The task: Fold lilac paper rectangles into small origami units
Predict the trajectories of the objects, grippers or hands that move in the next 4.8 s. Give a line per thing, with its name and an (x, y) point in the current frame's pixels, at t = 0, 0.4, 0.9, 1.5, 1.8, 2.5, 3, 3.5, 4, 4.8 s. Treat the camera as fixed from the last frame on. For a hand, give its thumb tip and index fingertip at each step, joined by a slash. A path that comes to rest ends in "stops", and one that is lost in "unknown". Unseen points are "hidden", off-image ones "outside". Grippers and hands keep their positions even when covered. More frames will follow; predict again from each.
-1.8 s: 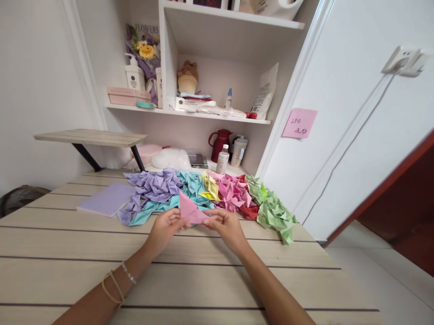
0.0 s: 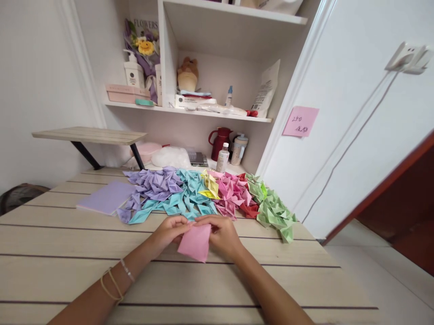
pink origami paper: (195, 243) (197, 227) (196, 223) (193, 218) (193, 217) (188, 223) (193, 220) (190, 222) (198, 218) (196, 220)
left hand: (193, 225)/(191, 229) (190, 223)/(189, 220) (189, 226)/(190, 217) (185, 216)/(185, 214) (186, 220)/(186, 211) (188, 221)/(189, 223) (186, 219)/(186, 217) (190, 223)/(191, 223) (188, 216)/(191, 216) (190, 224)/(191, 216)
right hand: (203, 233)/(195, 226) (204, 227)/(201, 220) (206, 227)/(203, 220) (205, 224)/(203, 215) (205, 225)/(202, 215) (202, 228)/(201, 220) (209, 216)/(207, 216) (204, 223)/(198, 218) (201, 226)/(197, 218) (204, 223)/(200, 216)

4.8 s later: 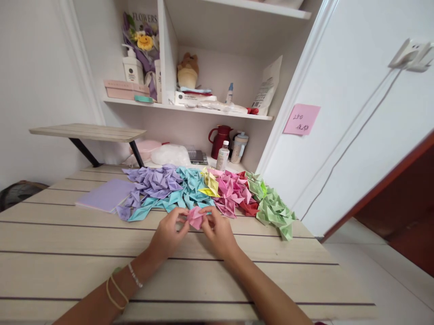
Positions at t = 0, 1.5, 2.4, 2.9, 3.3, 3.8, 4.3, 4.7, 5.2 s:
left hand: (190, 221)/(191, 214) (184, 215)/(188, 206) (187, 215)/(192, 213) (188, 220)/(187, 216) stops

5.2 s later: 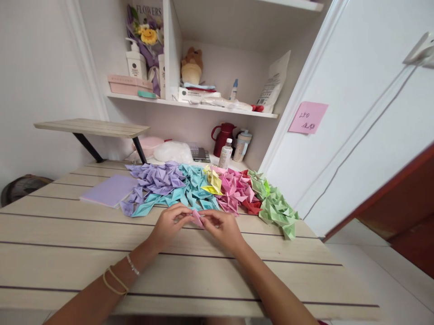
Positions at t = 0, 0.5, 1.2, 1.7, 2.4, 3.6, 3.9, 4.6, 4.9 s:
pink origami paper: (197, 217) (200, 216) (197, 223) (196, 227) (192, 229) (195, 218) (198, 213) (194, 217) (192, 215)
left hand: (193, 218)/(196, 217) (197, 222)/(197, 211) (196, 222)/(200, 225) (196, 227)/(198, 230) (193, 217)/(196, 221) (194, 214)/(195, 206) (199, 225)/(200, 206) (199, 226)/(198, 214) (194, 214)/(194, 213)
right hand: (203, 222)/(197, 216) (209, 218)/(208, 216) (201, 221)/(198, 215) (202, 226)/(200, 227) (199, 225)/(200, 226) (203, 221)/(201, 221) (206, 222)/(200, 221) (200, 220)/(199, 218) (195, 226)/(201, 209)

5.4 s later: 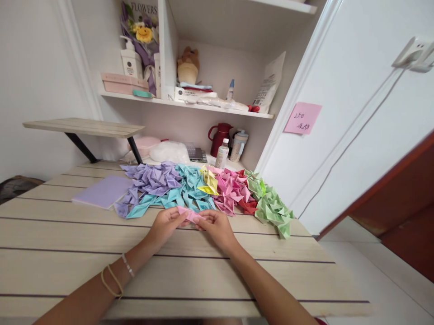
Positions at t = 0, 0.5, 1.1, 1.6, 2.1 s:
pink origami paper: (191, 216) (190, 221) (190, 215) (193, 209) (200, 200)
left hand: (189, 215)/(191, 214) (191, 218)/(191, 220) (186, 215)/(189, 202) (186, 216)/(190, 205) (176, 210)/(180, 200)
right hand: (195, 221)/(196, 218) (194, 228)/(194, 231) (199, 218)/(198, 220) (205, 213)/(201, 212) (205, 210)/(204, 211)

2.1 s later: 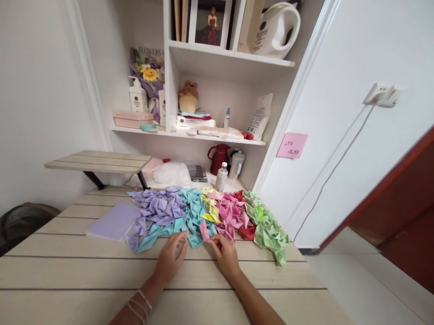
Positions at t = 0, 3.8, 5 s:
pink origami paper: (205, 231) (184, 202) (184, 202)
lilac paper rectangle: hidden (98, 249) (201, 263)
lilac paper sheet: hidden (78, 283) (91, 287)
left hand: (185, 244)/(187, 232) (123, 295)/(137, 283) (188, 267)/(178, 259)
right hand: (210, 242)/(209, 242) (208, 297)/(215, 259) (213, 269)/(225, 253)

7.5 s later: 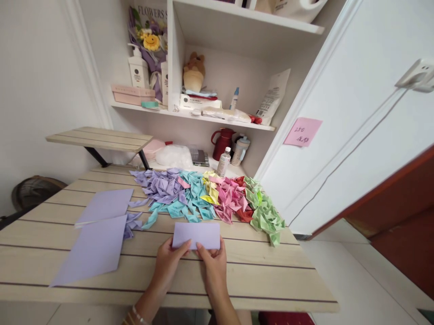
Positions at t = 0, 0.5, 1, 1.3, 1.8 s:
right hand: (202, 245)/(214, 232) (202, 244)/(214, 233) (204, 244)/(215, 233) (208, 243)/(220, 234) (213, 242)/(219, 235)

